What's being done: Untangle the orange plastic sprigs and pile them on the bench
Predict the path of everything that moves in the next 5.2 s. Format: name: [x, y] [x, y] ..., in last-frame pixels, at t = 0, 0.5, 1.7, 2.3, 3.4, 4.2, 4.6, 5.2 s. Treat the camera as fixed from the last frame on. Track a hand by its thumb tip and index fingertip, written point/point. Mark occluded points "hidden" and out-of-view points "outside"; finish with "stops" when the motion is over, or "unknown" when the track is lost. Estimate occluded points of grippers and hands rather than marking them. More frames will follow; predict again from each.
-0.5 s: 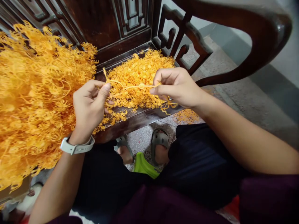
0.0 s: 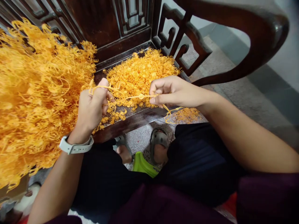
thin orange plastic sprig: [135, 97] [127, 100] [143, 119] [144, 116] [147, 101] [133, 110] [127, 107] [99, 114]
left hand: [109, 80]/[112, 103] [107, 82]/[95, 83] [141, 120]/[145, 118] [147, 133]/[140, 134] [136, 111]/[128, 110] [133, 96]/[136, 113] [124, 97]/[126, 121] [91, 85]/[102, 89]
right hand: [148, 104]/[158, 102] [152, 108]/[159, 114] [144, 111]/[149, 115] [149, 124]/[142, 112] [157, 79]/[157, 86] [151, 81]/[157, 94] [149, 87]/[155, 97] [146, 66]/[146, 58]

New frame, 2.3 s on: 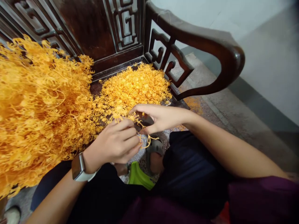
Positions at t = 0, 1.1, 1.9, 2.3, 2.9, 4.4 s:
thin orange plastic sprig: [138, 126] [139, 113] [126, 122] [120, 120] [93, 126] [93, 112]
left hand: [140, 142]/[134, 144] [130, 122]/[122, 121] [125, 109]/[129, 124] [117, 111]/[120, 132] [87, 99]/[98, 102] [85, 94]/[85, 102]
right hand: [142, 134]/[135, 122] [147, 95]/[147, 100] [141, 97]/[147, 107] [139, 102]/[146, 110] [138, 80]/[139, 73] [86, 111]/[99, 114]

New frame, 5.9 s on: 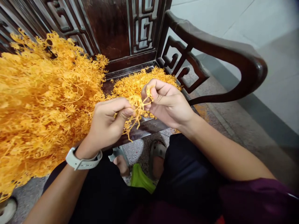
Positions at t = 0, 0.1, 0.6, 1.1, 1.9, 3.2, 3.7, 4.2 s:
thin orange plastic sprig: [137, 111] [141, 112] [138, 123] [138, 123] [131, 146] [111, 71] [148, 101] [257, 130]
left hand: [135, 108]/[132, 119] [134, 113]/[134, 124] [137, 113]/[136, 119] [140, 111]/[137, 120] [140, 118]/[137, 129] [101, 76]/[90, 66] [104, 88]/[103, 90] [48, 62]/[41, 58]
right hand: [145, 90]/[152, 95] [155, 76]/[162, 84] [157, 75]/[163, 68] [140, 105]/[141, 102] [157, 93]/[158, 96] [128, 123]/[126, 96] [178, 99]/[170, 102] [252, 130]/[259, 133]

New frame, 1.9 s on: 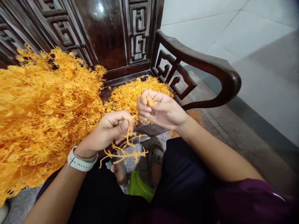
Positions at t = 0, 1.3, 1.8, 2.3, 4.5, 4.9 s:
thin orange plastic sprig: [125, 149] [108, 83] [138, 109] [239, 133] hidden hidden
bushy orange plastic sprig: hidden hidden hidden hidden [5, 101] [19, 42]
left hand: [133, 124]/[131, 134] [99, 87]/[89, 79] [102, 98]/[101, 100] [52, 75]/[46, 73] unknown
right hand: [146, 102]/[148, 104] [123, 129]/[121, 104] [160, 108]/[156, 110] [235, 134]/[242, 136] [18, 107]/[24, 100] outside/[4, 16]

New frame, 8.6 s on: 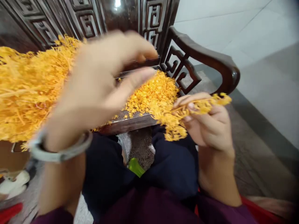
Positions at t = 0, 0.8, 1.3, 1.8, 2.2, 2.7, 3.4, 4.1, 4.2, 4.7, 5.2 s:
bushy orange plastic sprig: [180, 114] [142, 105] [147, 109] [147, 91] [137, 101] [139, 105] [133, 106] [138, 95] [139, 97] [143, 98] [143, 100]
right hand: [185, 106]/[185, 104] [150, 101]/[154, 108] [148, 103]/[155, 116] [166, 62]/[165, 80] [152, 70]/[158, 59] [142, 83]/[144, 85] [153, 70]/[152, 79] [140, 80]/[141, 86] [142, 78]/[144, 87] [146, 71]/[147, 83] [147, 76]/[145, 85]

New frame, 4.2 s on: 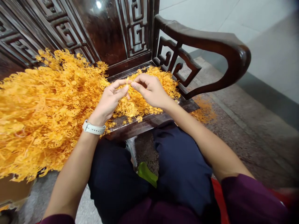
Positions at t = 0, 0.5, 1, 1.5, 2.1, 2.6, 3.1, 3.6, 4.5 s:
bushy orange plastic sprig: [132, 103] [135, 104] [135, 107] [132, 106] [134, 108] [132, 108] [128, 102] [129, 101] [132, 112]
left hand: [131, 87]/[131, 85] [134, 84]/[130, 90] [133, 95]/[127, 91] [131, 84]/[125, 92] [136, 92]/[128, 96] [128, 83]/[122, 89] [121, 79]/[120, 86] [126, 82]/[121, 88] [133, 89]/[127, 83]
right hand: [129, 82]/[135, 90] [132, 73]/[137, 86] [132, 80]/[136, 89] [127, 85]/[130, 88] [128, 89]/[134, 88] [137, 79]/[140, 79] [135, 81]/[137, 80] [130, 88]/[136, 89] [132, 90]/[135, 84]

